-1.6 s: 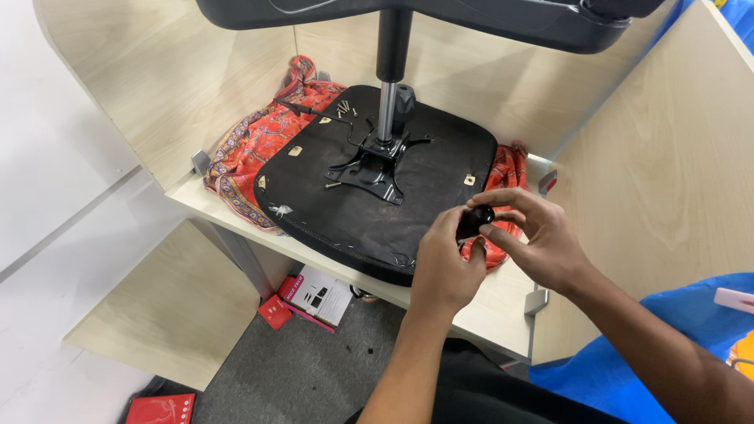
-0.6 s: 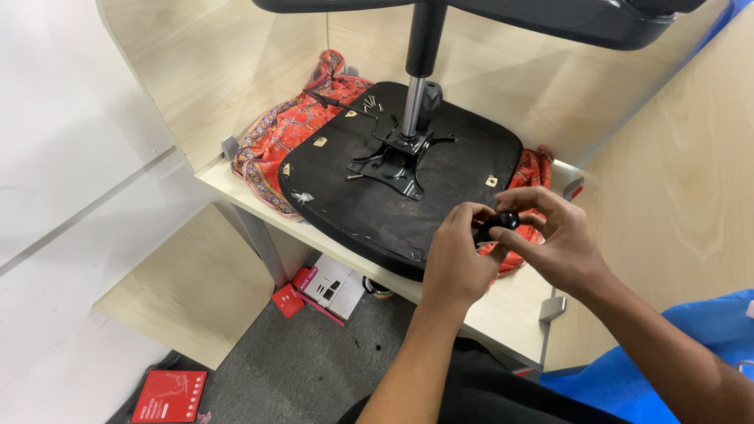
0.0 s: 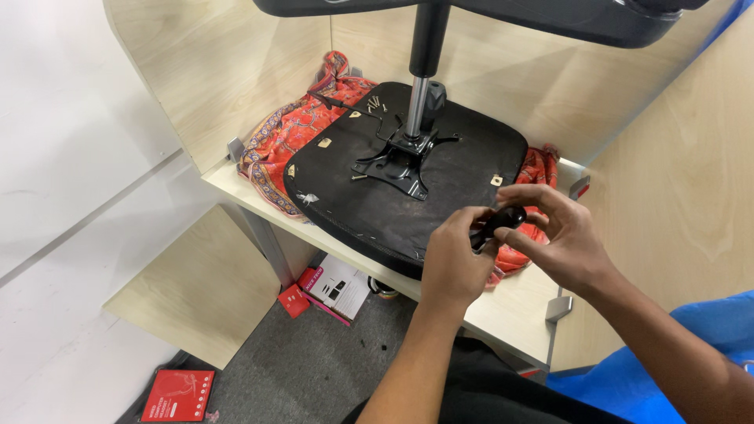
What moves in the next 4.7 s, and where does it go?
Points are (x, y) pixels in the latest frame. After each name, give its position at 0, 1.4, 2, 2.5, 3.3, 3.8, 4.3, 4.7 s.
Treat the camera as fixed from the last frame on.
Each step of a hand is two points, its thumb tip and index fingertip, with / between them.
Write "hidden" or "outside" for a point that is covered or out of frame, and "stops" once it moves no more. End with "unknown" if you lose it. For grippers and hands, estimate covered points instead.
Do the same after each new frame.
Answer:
right hand: (501, 237)/(502, 196) (500, 232)/(511, 191) (496, 230)/(501, 207) (496, 227)/(499, 199) (498, 224)/(500, 194) (491, 229)/(498, 193) (487, 224)/(501, 199) (492, 218)/(503, 195)

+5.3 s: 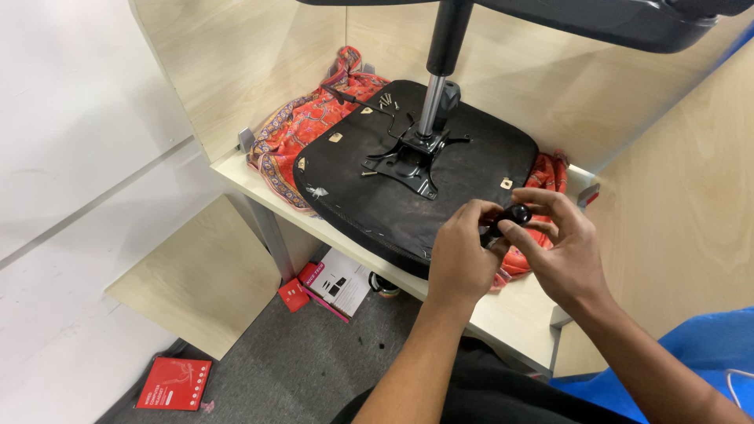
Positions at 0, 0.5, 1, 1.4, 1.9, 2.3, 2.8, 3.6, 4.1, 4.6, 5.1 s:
small black screwdriver with round knob handle: (509, 219) (513, 223) (519, 227) (508, 215) (509, 219) (508, 219) (503, 216) (492, 206) (491, 218) (500, 225) (503, 222)
left hand: (511, 236)/(499, 210) (517, 241)/(505, 211) (527, 252)/(508, 202) (515, 231)/(507, 201) (515, 236)/(502, 208) (515, 234)/(502, 208) (512, 232)/(503, 196) (497, 220)/(500, 191) (513, 227)/(479, 204) (511, 240)/(502, 210) (508, 243)/(502, 206)
right hand: (507, 226)/(518, 198) (508, 230)/(519, 202) (501, 229)/(515, 194) (510, 224)/(513, 195) (507, 228)/(518, 202) (509, 224)/(512, 203) (507, 220)/(510, 195) (505, 209)/(501, 187) (494, 211)/(490, 194) (506, 233)/(509, 210) (516, 229)/(512, 202)

